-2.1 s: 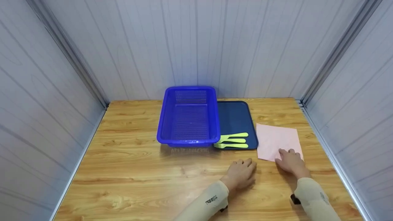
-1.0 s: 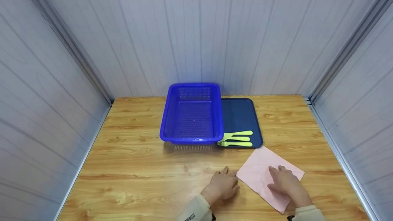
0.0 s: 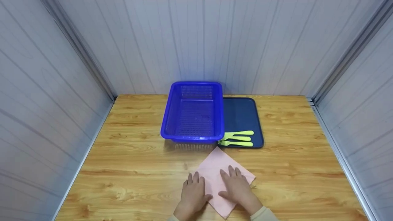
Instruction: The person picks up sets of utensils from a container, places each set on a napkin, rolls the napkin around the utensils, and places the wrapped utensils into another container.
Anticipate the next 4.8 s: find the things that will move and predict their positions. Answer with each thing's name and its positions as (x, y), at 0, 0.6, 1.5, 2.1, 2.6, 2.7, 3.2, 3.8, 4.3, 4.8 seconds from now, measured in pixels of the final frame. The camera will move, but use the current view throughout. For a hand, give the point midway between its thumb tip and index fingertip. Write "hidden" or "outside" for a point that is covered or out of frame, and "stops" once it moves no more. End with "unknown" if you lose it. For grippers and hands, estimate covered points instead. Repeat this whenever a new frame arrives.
yellow plastic fork: (236, 143) (236, 143) (229, 143) (225, 149) (216, 158) (215, 159) (211, 162) (210, 164) (210, 164) (210, 171)
right hand: (219, 180) (229, 151) (234, 143) (227, 152) (216, 157) (213, 159) (207, 165) (206, 167) (205, 166) (215, 155)

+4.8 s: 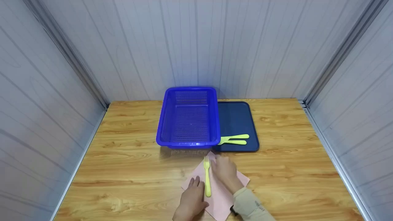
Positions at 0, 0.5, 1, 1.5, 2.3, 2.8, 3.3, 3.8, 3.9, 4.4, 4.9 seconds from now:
yellow plastic spoon: (232, 142) (229, 141) (229, 141) (231, 152) (214, 168) (214, 168) (213, 170) stops
yellow plastic knife: (235, 137) (235, 137) (235, 137) (235, 137) (235, 137) (235, 137) (235, 137) (235, 137) (235, 137) (235, 137) (227, 138)
right hand: (212, 160) (228, 142) (229, 141) (230, 154) (211, 171) (209, 172) (210, 173) (215, 169) (219, 164) (229, 144) (229, 138)

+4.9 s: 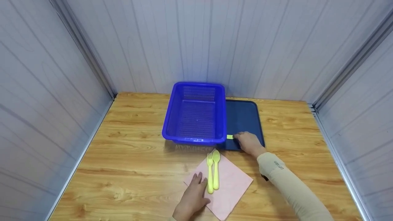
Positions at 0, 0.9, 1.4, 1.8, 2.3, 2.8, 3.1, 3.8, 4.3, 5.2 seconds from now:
yellow plastic knife: (234, 137) (237, 136) (239, 141) (237, 149) (228, 162) (228, 164) (226, 165) (224, 170) stops
right hand: (234, 137) (236, 139) (237, 142) (236, 152) (226, 166) (224, 169) (222, 169) (221, 174) (219, 180) (219, 182)

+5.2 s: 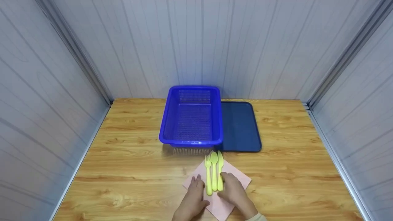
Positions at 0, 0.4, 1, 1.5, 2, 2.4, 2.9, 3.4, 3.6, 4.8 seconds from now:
pink napkin: (217, 184) (217, 184) (218, 184) (217, 179) (217, 178) (217, 177) (216, 177) (215, 177) (210, 177) (206, 176)
left hand: (206, 195) (206, 195) (206, 192) (206, 186) (218, 194) (221, 194) (221, 194) (221, 193) (220, 193) (213, 192)
right hand: (218, 183) (220, 204) (227, 198) (223, 183) (223, 180) (223, 179) (235, 175) (232, 184) (225, 183) (208, 180)

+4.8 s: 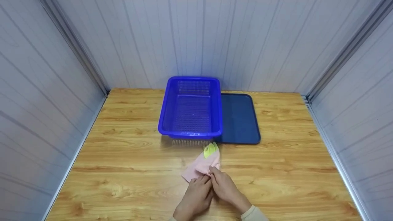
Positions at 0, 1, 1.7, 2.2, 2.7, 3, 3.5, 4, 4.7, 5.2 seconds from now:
left hand: (212, 183) (210, 173) (205, 170) (204, 170) (204, 170) (202, 171) (195, 167) (194, 170) (210, 164) (215, 164)
right hand: (207, 172) (206, 173) (207, 158) (209, 152) (203, 166) (204, 166) (205, 167) (206, 166) (206, 168) (212, 163)

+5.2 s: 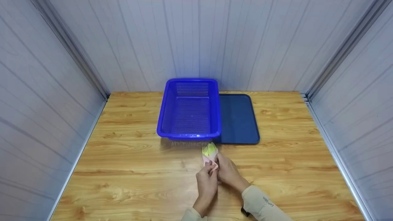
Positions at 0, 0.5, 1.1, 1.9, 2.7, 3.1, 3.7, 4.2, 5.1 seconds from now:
pink napkin: (211, 165) (211, 163) (212, 164) (212, 165) (212, 165) (213, 166) (213, 169) (216, 171) (221, 163)
yellow plastic fork: (206, 152) (206, 152) (206, 152) (206, 152) (206, 152) (206, 149) (209, 151) (207, 151) (207, 142)
yellow plastic spoon: (211, 149) (211, 149) (211, 149) (211, 149) (211, 149) (210, 147) (211, 150) (212, 150) (211, 140)
yellow plastic knife: (215, 147) (215, 147) (215, 147) (215, 147) (215, 147) (214, 146) (214, 147) (217, 147) (215, 136)
left hand: (214, 165) (218, 162) (214, 160) (213, 168) (213, 166) (210, 165) (211, 168) (214, 167) (218, 157)
right hand: (212, 164) (215, 171) (214, 168) (217, 165) (217, 165) (215, 168) (214, 170) (219, 170) (241, 163)

